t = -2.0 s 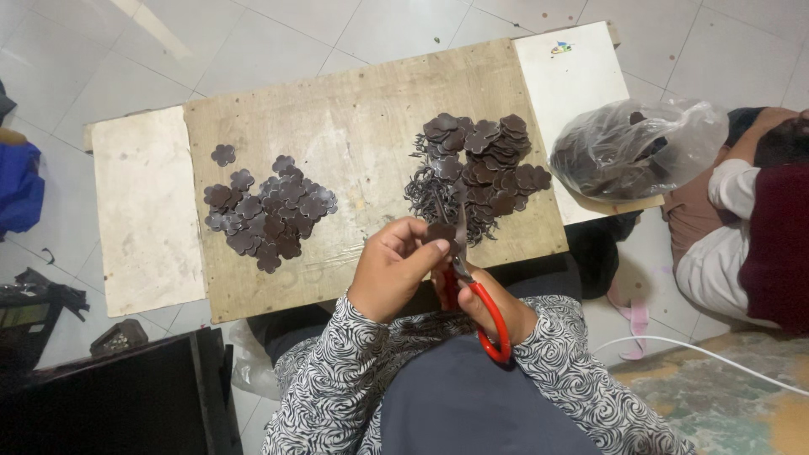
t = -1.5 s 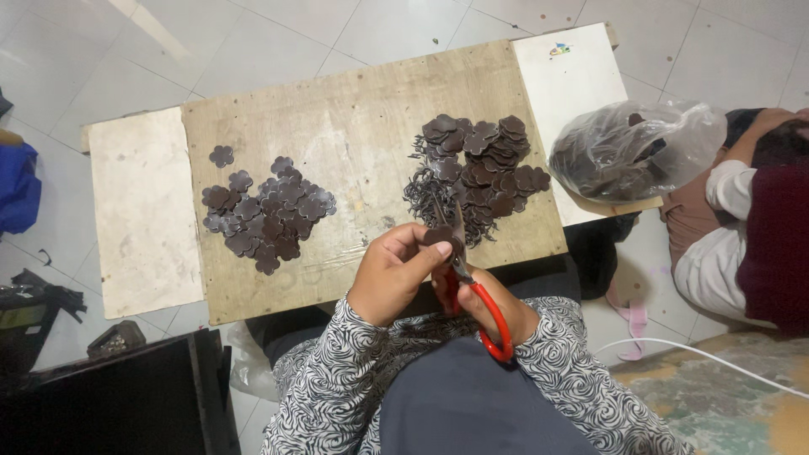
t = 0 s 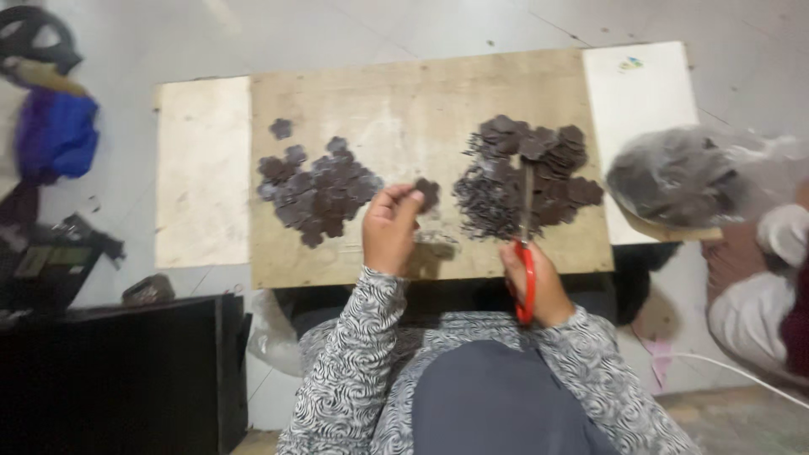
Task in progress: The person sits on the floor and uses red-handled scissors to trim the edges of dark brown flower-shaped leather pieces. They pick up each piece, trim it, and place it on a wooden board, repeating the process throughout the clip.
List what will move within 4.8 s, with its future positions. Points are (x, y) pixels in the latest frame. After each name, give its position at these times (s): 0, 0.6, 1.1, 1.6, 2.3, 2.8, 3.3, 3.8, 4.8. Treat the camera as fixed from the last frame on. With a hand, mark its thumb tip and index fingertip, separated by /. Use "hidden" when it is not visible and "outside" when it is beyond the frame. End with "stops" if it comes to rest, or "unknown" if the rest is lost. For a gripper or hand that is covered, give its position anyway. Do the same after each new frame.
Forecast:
red-handled scissors: (525, 240) (554, 228) (567, 209) (576, 215) (577, 210) (576, 207) (572, 213) (577, 213) (626, 209)
left hand: (417, 196)/(415, 189) (458, 265)/(424, 213) (495, 224)/(456, 174) (475, 219)/(465, 218) (489, 215)/(457, 174) (489, 209)/(456, 169) (502, 193)/(472, 155) (584, 186)/(563, 182) outside
right hand: (506, 249)/(506, 258) (533, 230)/(537, 252) (545, 206)/(544, 233) (550, 208)/(547, 236) (549, 207)/(546, 235) (552, 175)/(549, 203) (549, 201)/(544, 226) (552, 198)/(546, 219) outside

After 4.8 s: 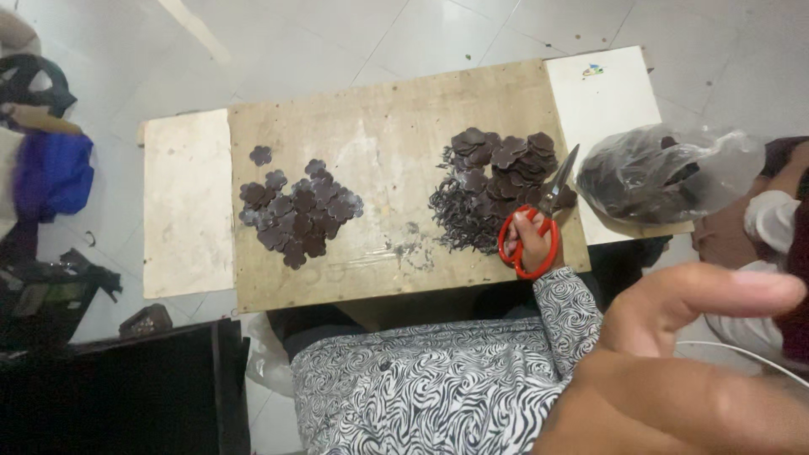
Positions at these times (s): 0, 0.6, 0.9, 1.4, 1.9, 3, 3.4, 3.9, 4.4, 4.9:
red-handled scissors: (541, 215) (552, 188) (544, 213) (544, 213) (548, 207) (641, 175) (553, 175) (558, 198) (519, 232) (516, 236)
brown leather flower piece: hidden hidden hidden (477, 181) (479, 173) (528, 209) (493, 174) (482, 166) (483, 170) (491, 175)
left hand: (773, 423)/(764, 437) (706, 285)/(685, 263) (488, 159)/(480, 143) (483, 187)/(466, 177) (468, 178)/(461, 167) (511, 200)/(510, 178) (478, 185)/(486, 162) (472, 169)/(479, 156) (468, 180)/(469, 160) (474, 183)/(479, 175)
right hand: (722, 352)/(776, 419) (616, 252)/(591, 285) (518, 212)/(516, 228) (517, 211)/(513, 226) (520, 199)/(509, 212) (553, 191)/(569, 203) (516, 198)/(550, 171) (522, 220)/(527, 191) (513, 245)/(484, 228) (513, 246)/(478, 236)

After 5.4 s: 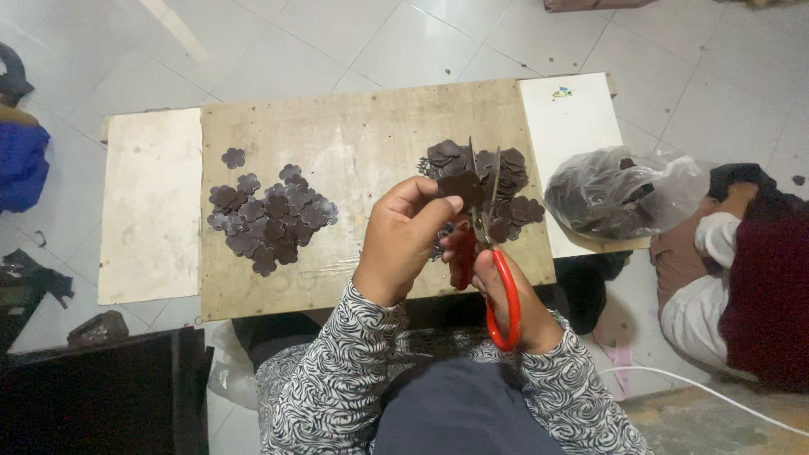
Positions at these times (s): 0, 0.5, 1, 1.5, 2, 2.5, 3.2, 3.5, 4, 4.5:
red-handled scissors: (485, 244) (488, 246) (478, 248) (471, 247) (470, 246) (471, 253) (468, 255) (464, 260) stops
brown leather flower piece: (460, 190) (464, 192) (453, 187) (448, 188) (446, 188) (446, 194) (446, 198) (448, 206) (446, 203) (448, 210)
left hand: (453, 201)/(451, 202) (461, 206)/(447, 206) (451, 201)/(443, 202) (449, 201)/(438, 206) (447, 204)/(438, 208) (446, 207)/(436, 212) (445, 210)/(433, 215) (443, 218)/(431, 222) (443, 214)/(431, 218) (446, 217)/(443, 215)
right hand: (485, 252)/(446, 244) (485, 255)/(451, 243) (478, 260)/(440, 257) (474, 257)/(435, 261) (477, 261)/(440, 270) (475, 271)/(451, 275) (468, 269)/(450, 277) (469, 281)/(440, 272) (467, 276)/(448, 282) (471, 284)/(438, 278)

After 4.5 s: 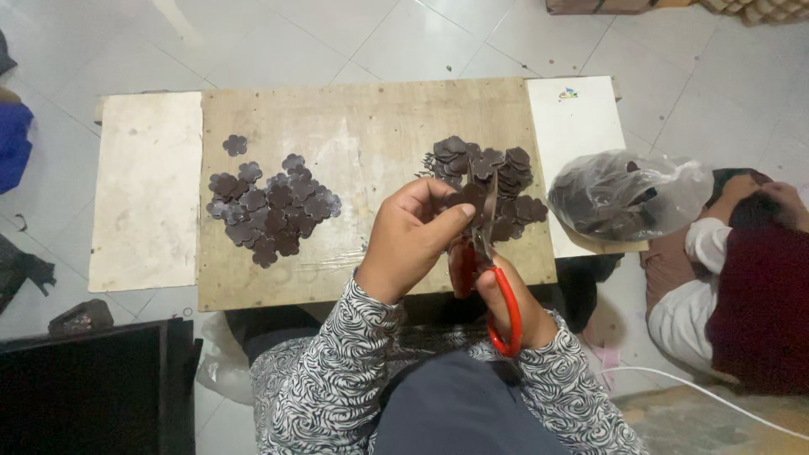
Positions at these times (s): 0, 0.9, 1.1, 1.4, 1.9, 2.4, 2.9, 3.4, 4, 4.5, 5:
brown leather flower piece: (468, 202) (469, 206) (469, 207) (470, 212) (468, 214) (469, 218) (474, 214) (481, 210) (470, 207) (459, 208) (446, 202)
left hand: (466, 209)/(462, 207) (466, 212)/(464, 208) (465, 208)/(462, 201) (466, 212)/(464, 209) (470, 211)/(469, 212) (468, 211)/(471, 212) (473, 209)/(476, 210) (476, 208)/(478, 212) (463, 204)/(467, 204) (456, 203)/(457, 200) (448, 197)/(451, 196)
right hand: (492, 277)/(452, 271) (497, 271)/(452, 270) (498, 275)/(449, 272) (499, 275)/(448, 266) (496, 272)/(453, 265) (505, 277)/(450, 269) (500, 273)/(458, 267) (494, 260)/(461, 254) (485, 259)/(467, 270) (478, 263)/(467, 278) (473, 262)/(466, 281)

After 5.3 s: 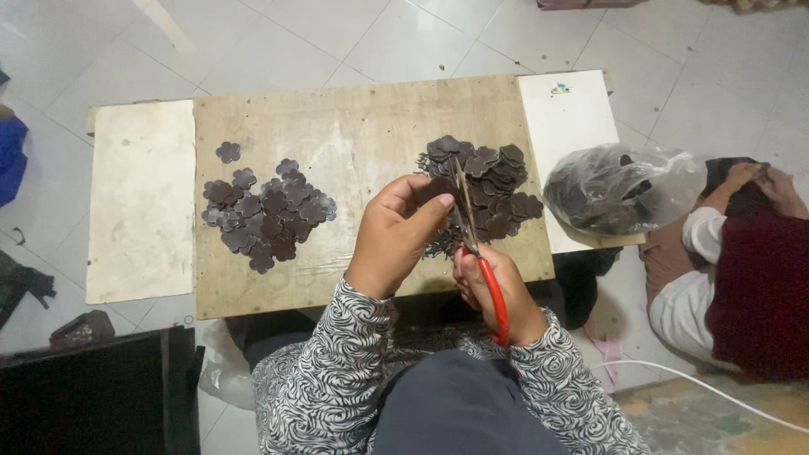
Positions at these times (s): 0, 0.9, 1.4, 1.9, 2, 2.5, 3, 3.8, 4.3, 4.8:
left hand: (445, 199)/(447, 193) (443, 186)/(446, 185) (445, 198)/(444, 191) (448, 203)/(446, 195) (448, 203)/(446, 196) (449, 205)/(447, 198) (445, 206)/(440, 194) (445, 209)/(434, 183) (441, 211)/(428, 186) (438, 207)/(421, 179)

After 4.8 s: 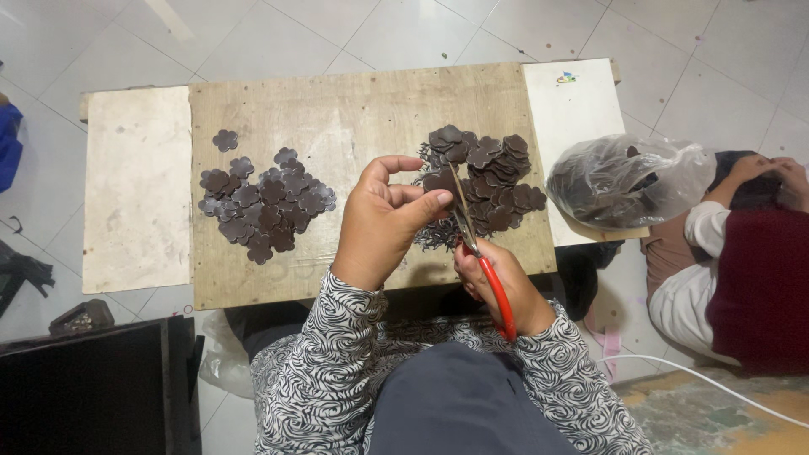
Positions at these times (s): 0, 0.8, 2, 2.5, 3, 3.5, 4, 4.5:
brown leather flower piece: (440, 186) (439, 188) (437, 192) (438, 193) (434, 190) (437, 194) (441, 196) (448, 206)
left hand: (440, 194)/(422, 165) (441, 194)/(431, 181) (438, 202)/(438, 198) (439, 200)/(439, 196) (437, 197)/(438, 193) (440, 202)/(441, 199) (442, 203)/(442, 200) (447, 210)/(446, 208)
right hand: (464, 257)/(461, 273) (464, 256)/(459, 270) (461, 262)/(453, 274) (459, 268)/(435, 265) (461, 271)/(435, 263) (466, 270)/(435, 260) (470, 270)/(449, 272) (479, 271)/(443, 266)

